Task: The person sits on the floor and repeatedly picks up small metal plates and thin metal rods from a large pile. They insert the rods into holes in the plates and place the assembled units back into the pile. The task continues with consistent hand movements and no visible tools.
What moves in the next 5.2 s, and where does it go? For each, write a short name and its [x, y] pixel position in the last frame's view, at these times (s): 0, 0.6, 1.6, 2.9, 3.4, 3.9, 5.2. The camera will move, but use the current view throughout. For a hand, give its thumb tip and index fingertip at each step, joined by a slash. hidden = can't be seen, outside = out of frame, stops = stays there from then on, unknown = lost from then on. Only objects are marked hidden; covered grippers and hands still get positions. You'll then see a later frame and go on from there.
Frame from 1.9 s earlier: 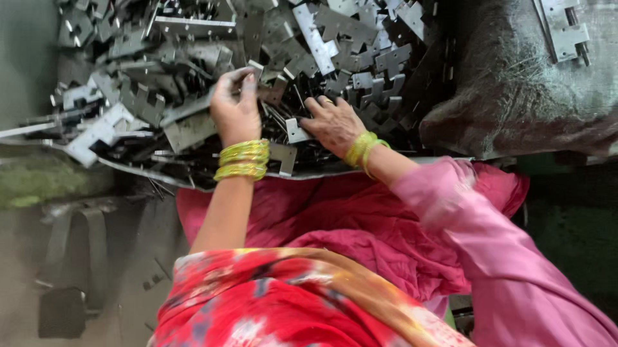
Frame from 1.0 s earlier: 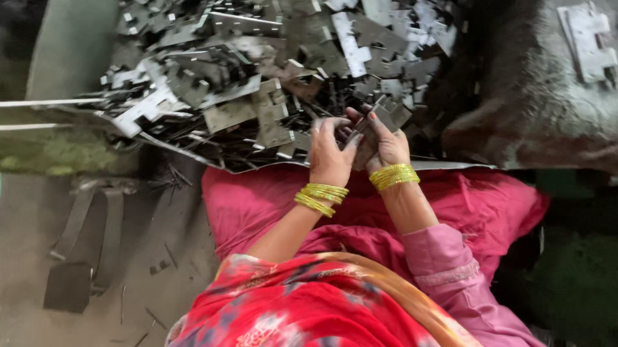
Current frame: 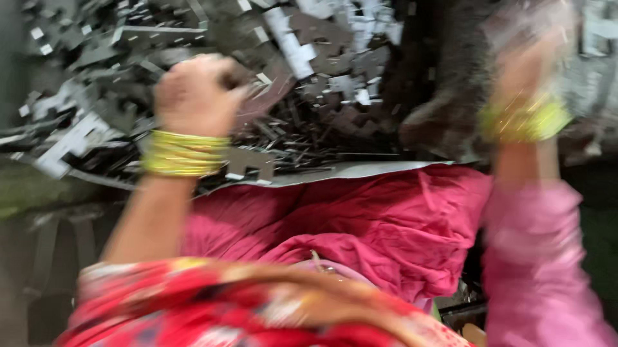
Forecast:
notched metal hinge plate: [526, 24] [540, 20] [540, 20] [540, 20] hidden hidden hidden
notched metal hinge plate: [521, 27] [544, 23] [544, 23] [544, 23] hidden hidden hidden
notched metal hinge plate: [263, 92] [204, 102] [306, 152] [358, 115] [564, 43] [512, 26] [512, 26]
notched metal hinge plate: hidden hidden hidden hidden [243, 135] [279, 98] hidden
left hand: [244, 99]/[241, 88] [222, 113]/[222, 109] [316, 116]/[325, 106] [279, 158]/[280, 138] [225, 115]/[225, 94] [261, 99]/[244, 99] [330, 66]/[329, 61]
right hand: [417, 69]/[418, 45] [331, 117]/[326, 114] [320, 124]/[311, 118] [398, 118]/[398, 111] [511, 38]/[539, 32] [299, 125]/[282, 124] [323, 125]/[324, 120]

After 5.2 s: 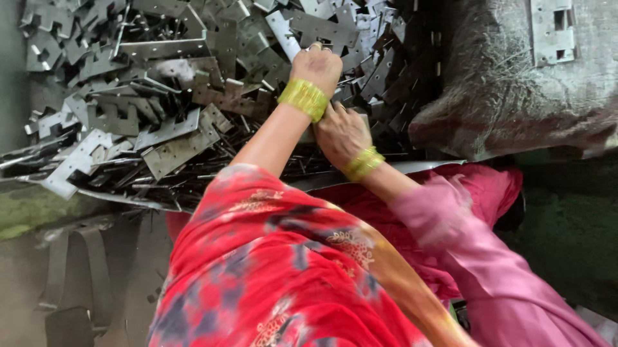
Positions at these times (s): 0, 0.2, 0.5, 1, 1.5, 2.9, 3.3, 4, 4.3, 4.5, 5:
notched metal hinge plate: hidden [375, 119] [380, 111] [345, 130] [317, 116] [520, 21] [520, 21] hidden hidden hidden hidden
thin metal rod: hidden hidden [362, 116] [338, 133] [306, 111] [504, 8] hidden hidden hidden hidden hidden
notched metal hinge plate: hidden hidden hidden hidden hidden hidden hidden [211, 82] [223, 117] [233, 123] [297, 94]
notched metal hinge plate: hidden hidden hidden hidden hidden hidden hidden [306, 81] [335, 54] [343, 74] [335, 108]
thin metal rod: hidden hidden hidden hidden hidden hidden hidden hidden hidden [323, 71] [325, 104]
left hand: [332, 62]/[331, 57] [333, 70]/[333, 65] [270, 91]/[267, 80] [273, 98]/[266, 90] [310, 123]/[299, 110] [273, 133]/[267, 120] [262, 101]/[259, 94] [217, 70]/[209, 59] [213, 129]/[205, 119] [224, 128]/[220, 121] [279, 98]/[278, 89]
right hand: [323, 128]/[324, 122] [377, 120]/[379, 117] [390, 82]/[379, 88] [335, 110]/[332, 109] [318, 107]/[311, 101] [316, 85]/[313, 83] [333, 91]/[334, 89] [319, 90]/[320, 86] [327, 69]/[339, 59] [348, 52]/[352, 51] [335, 84]/[323, 81]

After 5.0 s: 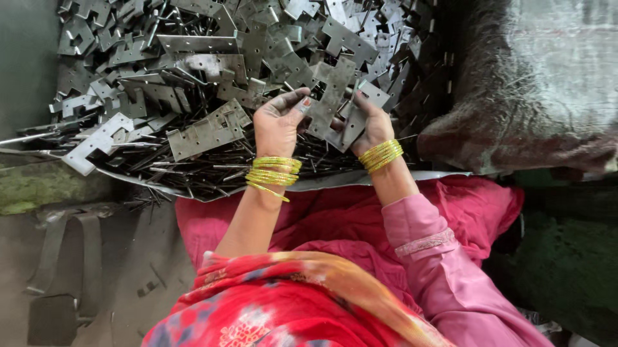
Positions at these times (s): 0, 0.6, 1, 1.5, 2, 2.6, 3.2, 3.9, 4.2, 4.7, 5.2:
notched metal hinge plate: [328, 96] [296, 126] [319, 130] [528, 34] [583, 52] stops
notched metal hinge plate: [357, 116] [309, 134] [323, 132] [528, 38] [579, 56] stops
thin metal rod: [349, 111] hidden hidden hidden [558, 53] stops
notched metal hinge plate: hidden hidden hidden hidden hidden [324, 83] [385, 123] [349, 113] [350, 153] [419, 109] [579, 29]
left hand: [306, 101]/[306, 93] [293, 124]/[289, 115] [323, 137]/[321, 128] [214, 115]/[215, 116] [320, 78]/[315, 68] [279, 95]/[282, 90] [301, 56]/[302, 45] [334, 139]/[326, 129] [329, 159]/[332, 150] [299, 120]/[291, 101] [254, 60]/[249, 55]
right hand: [356, 95]/[345, 92] [343, 92]/[316, 97] [342, 108]/[351, 94] [512, 58]/[544, 48] [345, 98]/[340, 82] [326, 105]/[337, 94] [383, 105]/[377, 102] [339, 111]/[337, 108] [360, 146]/[363, 119] [437, 125]/[448, 121] [532, 28]/[556, 8]

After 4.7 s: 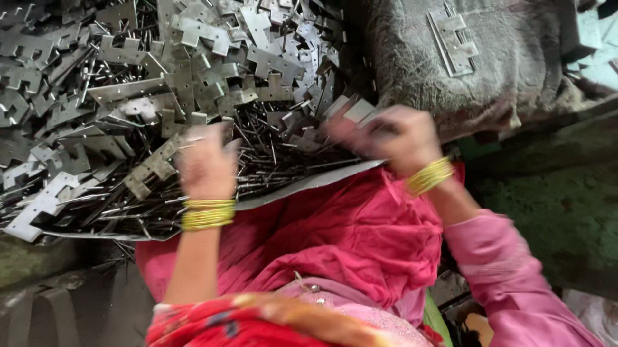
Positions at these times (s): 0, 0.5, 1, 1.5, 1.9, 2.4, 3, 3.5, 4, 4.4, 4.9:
notched metal hinge plate: [350, 120] [472, 24] [486, 26] hidden hidden hidden hidden hidden hidden hidden hidden
notched metal hinge plate: hidden hidden hidden [348, 93] [358, 139] [304, 144] [294, 135] [358, 105] [366, 78] [279, 150] hidden
notched metal hinge plate: hidden hidden hidden hidden hidden [260, 129] [294, 129] [355, 108] [365, 83] [278, 154] hidden
left hand: [238, 150]/[226, 133] [170, 104]/[164, 100] [177, 148]/[176, 140] [229, 121]/[228, 104] [284, 113]/[284, 113] [249, 113]/[246, 104] [287, 157]/[283, 150] [266, 124]/[258, 111] [256, 112]/[246, 114] [265, 123]/[269, 133] [189, 114]/[194, 110]
right hand: [372, 130]/[382, 125] [436, 27]/[453, 6] [264, 129]/[278, 126] [338, 100]/[343, 95] [355, 121]/[344, 120] [302, 131]/[293, 129] [288, 138]/[286, 126] [383, 116]/[384, 109] [369, 92]/[377, 59] [293, 156]/[268, 112] [259, 125]/[262, 124]

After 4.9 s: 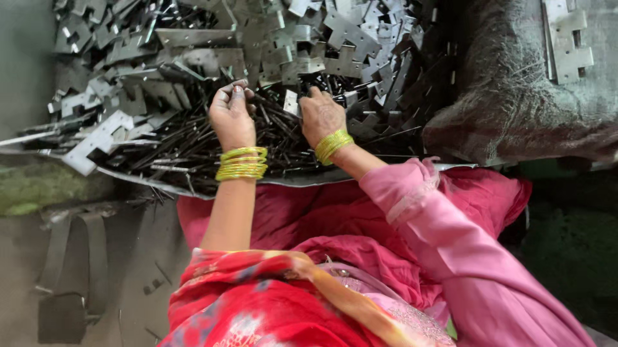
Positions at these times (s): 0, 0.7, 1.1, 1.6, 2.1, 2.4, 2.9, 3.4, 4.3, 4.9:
notched metal hinge plate: [293, 103] [366, 130] [338, 131] [404, 73] [367, 114] hidden hidden hidden hidden hidden
notched metal hinge plate: hidden [335, 101] [336, 134] [400, 79] hidden hidden hidden hidden hidden hidden
notched metal hinge plate: hidden hidden hidden hidden hidden [335, 122] [540, 33] [356, 139] [461, 104] [519, 83]
notched metal hinge plate: hidden hidden hidden hidden hidden hidden hidden [336, 123] [457, 103] [517, 83]
left hand: [242, 84]/[248, 81] [323, 105]/[319, 97] [322, 147]/[315, 140] [194, 85]/[183, 76] [342, 79]/[337, 79] [276, 92]/[275, 92] [375, 110]/[373, 111] [321, 123]/[316, 110] [198, 50]/[200, 58] [324, 83]/[312, 56]
right hand: [309, 107]/[312, 107] [374, 108]/[362, 105] [335, 112]/[336, 107] [424, 96]/[427, 85] [386, 109]/[397, 74] [352, 125]/[353, 125] [501, 52]/[527, 34] [372, 103]/[350, 105] [473, 124]/[478, 112] outside

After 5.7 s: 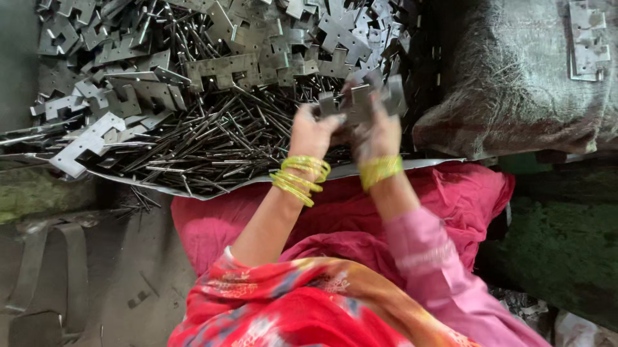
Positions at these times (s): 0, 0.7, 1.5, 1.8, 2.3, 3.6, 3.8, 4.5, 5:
notched metal hinge plate: [352, 104] [446, 30] [330, 139] [328, 139] [510, 68] [528, 45] stops
notched metal hinge plate: hidden hidden hidden hidden hidden [337, 64] [308, 90] [318, 117] [305, 128]
notched metal hinge plate: hidden hidden hidden hidden hidden hidden hidden [255, 121] [301, 114]
left hand: [335, 109]/[323, 100] [343, 104]/[342, 103] [314, 151]/[311, 144] [296, 125]/[291, 109] [251, 35]/[244, 36] [259, 48]/[244, 26] [243, 85]/[245, 74] [256, 124]/[248, 116] [295, 142]/[279, 124]
right hand: [378, 91]/[369, 85] [435, 31]/[430, 29] [329, 113]/[321, 108] [347, 140]/[345, 126] [467, 74]/[502, 50] [321, 75]/[326, 77] [302, 95]/[309, 91] [325, 86]/[315, 90] [318, 100]/[295, 103]

